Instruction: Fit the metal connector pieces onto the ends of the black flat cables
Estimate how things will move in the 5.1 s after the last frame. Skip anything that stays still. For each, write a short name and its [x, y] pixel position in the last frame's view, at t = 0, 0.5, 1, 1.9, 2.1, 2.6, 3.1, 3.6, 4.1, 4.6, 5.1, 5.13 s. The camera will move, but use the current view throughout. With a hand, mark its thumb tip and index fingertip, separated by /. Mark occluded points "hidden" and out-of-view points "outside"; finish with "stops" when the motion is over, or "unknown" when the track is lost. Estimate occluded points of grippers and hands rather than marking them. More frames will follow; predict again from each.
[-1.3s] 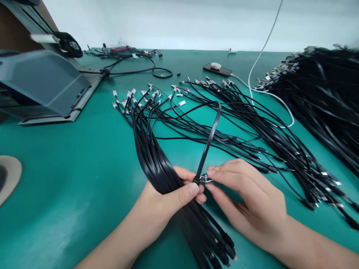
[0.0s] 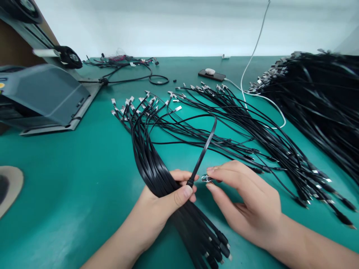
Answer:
small metal clippers: [209, 179] [205, 185] [202, 186] [202, 184] [202, 198] [200, 197] [204, 199] [206, 188] [201, 191] stops
black flat cable: [215, 118] [216, 119] [217, 123] [215, 121] [218, 122] [216, 121] [214, 118] [217, 125] stops
left hand: [194, 185]/[194, 178] [195, 188]/[191, 186] [191, 188]/[190, 187] [193, 186]/[189, 186] [195, 186]/[190, 181] [191, 178]/[192, 184] [196, 189]/[192, 182] [197, 198]/[186, 192] [198, 195]/[187, 191] [196, 196]/[187, 192] stops
right hand: [212, 186]/[208, 178] [209, 193]/[204, 185] [208, 196]/[201, 186] [211, 194]/[204, 189] [212, 201]/[202, 194] [209, 197]/[197, 196] [215, 193]/[197, 197] [210, 195]/[205, 186] [206, 201]/[200, 190] [207, 200]/[200, 190] [210, 200]/[200, 191] [210, 200]/[200, 192]

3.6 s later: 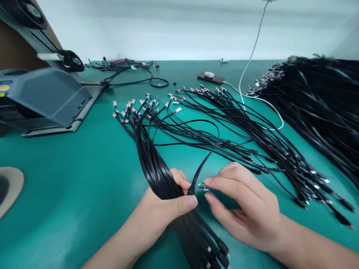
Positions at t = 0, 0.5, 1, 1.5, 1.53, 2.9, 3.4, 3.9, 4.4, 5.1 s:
small metal clippers: [206, 188] [201, 191] [202, 192] [201, 192] [201, 193] [203, 192] [203, 192] [203, 193] [223, 202] [215, 157]
black flat cable: [217, 127] [217, 128] [218, 128] [218, 128] [218, 128] [222, 131] [222, 131] [223, 130] [218, 133] [197, 146]
left hand: [197, 198]/[186, 192] [197, 195]/[187, 191] [196, 196]/[187, 192] [196, 199]/[186, 191] [196, 199]/[186, 192] [197, 196]/[191, 193] [195, 195]/[189, 190] [196, 195]/[189, 191] [191, 189]/[186, 192] [182, 203]/[186, 195]
right hand: [210, 195]/[205, 185] [206, 201]/[200, 189] [207, 200]/[200, 190] [210, 201]/[200, 191] [210, 200]/[200, 192] [206, 197]/[203, 193] [207, 198]/[204, 199] [208, 197]/[204, 201] [230, 201]/[219, 195] [218, 160]/[212, 161]

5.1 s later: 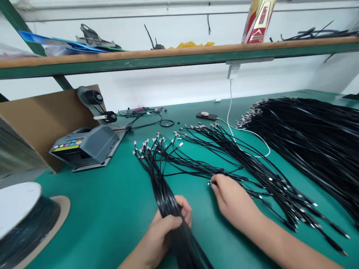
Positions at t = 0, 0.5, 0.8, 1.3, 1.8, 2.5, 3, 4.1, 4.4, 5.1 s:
bundle of black flat cables: [165, 200] [167, 202] [168, 203] [174, 206] stops
small metal clippers: [211, 183] [207, 220] [216, 194] [218, 188] [212, 204] [204, 212] [203, 214] [203, 214] [201, 214] [200, 215]
black flat cable: hidden [178, 190] [198, 176] [207, 169] [203, 156] [203, 152] [202, 152] [206, 160] stops
left hand: [183, 218]/[187, 213] [193, 210]/[191, 199] [191, 206]/[192, 207] [202, 224]/[198, 214] [199, 219]/[195, 216] [196, 217]/[194, 214] [196, 216]/[195, 214] [199, 221]/[189, 214] stops
right hand: [213, 186]/[210, 187] [196, 230]/[200, 231] [202, 192]/[207, 199] [206, 183]/[208, 191] [212, 207]/[205, 209] [209, 218]/[201, 213] [209, 217]/[200, 214] [209, 221]/[201, 213] [205, 219]/[201, 219] [206, 218]/[199, 216]

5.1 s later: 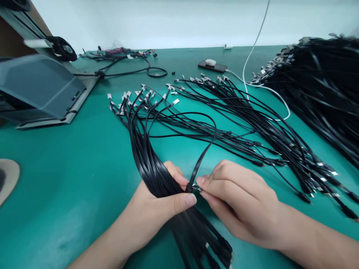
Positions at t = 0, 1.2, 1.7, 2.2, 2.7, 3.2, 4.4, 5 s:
small metal clippers: [199, 189] [201, 187] [212, 157] [209, 195] [234, 159] [230, 160] [210, 177] [199, 189]
black flat cable: [213, 120] [212, 121] [198, 136] hidden hidden hidden hidden hidden
black flat cable: hidden hidden hidden [164, 169] [206, 131] [211, 128] [199, 113] [204, 118]
left hand: [195, 195]/[181, 186] [195, 195]/[181, 186] [187, 187]/[186, 179] [189, 184]/[186, 173] [192, 182]/[189, 179] [198, 192]/[192, 186] [198, 193]/[187, 184] [200, 199]/[179, 188]
right hand: [207, 193]/[198, 191] [211, 192]/[201, 189] [214, 163]/[208, 159] [190, 203]/[198, 205] [214, 153]/[212, 161] [218, 154]/[217, 160] [211, 182]/[207, 173] [205, 196]/[198, 189]

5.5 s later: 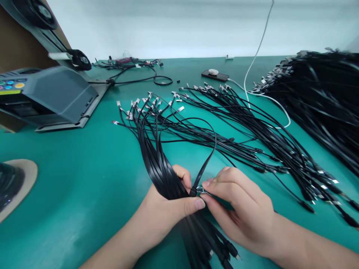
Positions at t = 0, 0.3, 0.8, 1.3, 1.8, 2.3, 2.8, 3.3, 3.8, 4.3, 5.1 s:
small metal clippers: [203, 191] [203, 190] [213, 191] [212, 165] [219, 199] [216, 206] [235, 177] [229, 179] [220, 177] [212, 186] [214, 184]
black flat cable: [212, 129] [213, 128] [215, 138] [210, 149] [210, 149] [210, 149] hidden hidden hidden hidden hidden
black flat cable: hidden hidden hidden hidden [170, 166] [172, 164] [200, 136] [197, 134] stops
left hand: [206, 200]/[187, 189] [205, 200]/[187, 188] [204, 200]/[188, 188] [191, 195]/[190, 188] [196, 184]/[189, 184] [197, 183]/[189, 188] [198, 187]/[198, 185] [204, 192]/[198, 191] [200, 189]/[197, 187] stops
right hand: [208, 200]/[202, 192] [208, 198]/[202, 193] [215, 194]/[211, 189] [216, 167]/[211, 168] [198, 209]/[206, 209] [194, 210]/[200, 214] [206, 179]/[217, 186] [215, 179]/[212, 175] [220, 183]/[205, 173] [220, 188]/[208, 181] [223, 183]/[210, 178]

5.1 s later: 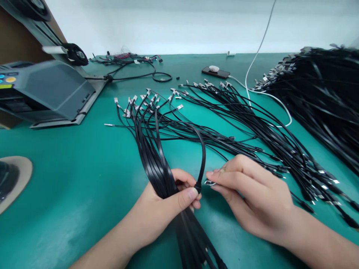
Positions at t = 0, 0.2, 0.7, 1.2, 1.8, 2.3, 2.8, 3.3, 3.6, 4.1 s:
bundle of black flat cables: [163, 181] [163, 180] [168, 181] [169, 182] [170, 182] [170, 182] [163, 180] [163, 180] [160, 179] [157, 177]
small metal clippers: [211, 183] [217, 187] [214, 180] [203, 188] [204, 188] [213, 196] [218, 155] [210, 199] [212, 204] [210, 199]
black flat cable: [195, 129] [198, 130] [197, 128] [197, 128] [199, 128] [199, 128] [201, 138] [208, 147] stops
black flat cable: hidden hidden hidden hidden hidden hidden hidden [172, 164] [172, 162] [179, 163]
left hand: [197, 189]/[194, 186] [199, 188]/[196, 188] [202, 196]/[190, 190] [201, 194]/[189, 190] [201, 194]/[189, 190] [204, 195]/[189, 191] [190, 205]/[188, 193] [198, 189]/[190, 183] [196, 186]/[190, 183] [194, 184]/[190, 185]
right hand: [221, 182]/[207, 177] [216, 193]/[210, 186] [215, 184]/[207, 176] [210, 194]/[200, 182] [214, 194]/[199, 183] [219, 197]/[207, 188] [227, 155]/[217, 154] [199, 213]/[195, 201] [195, 208]/[209, 216] [195, 207]/[204, 211]

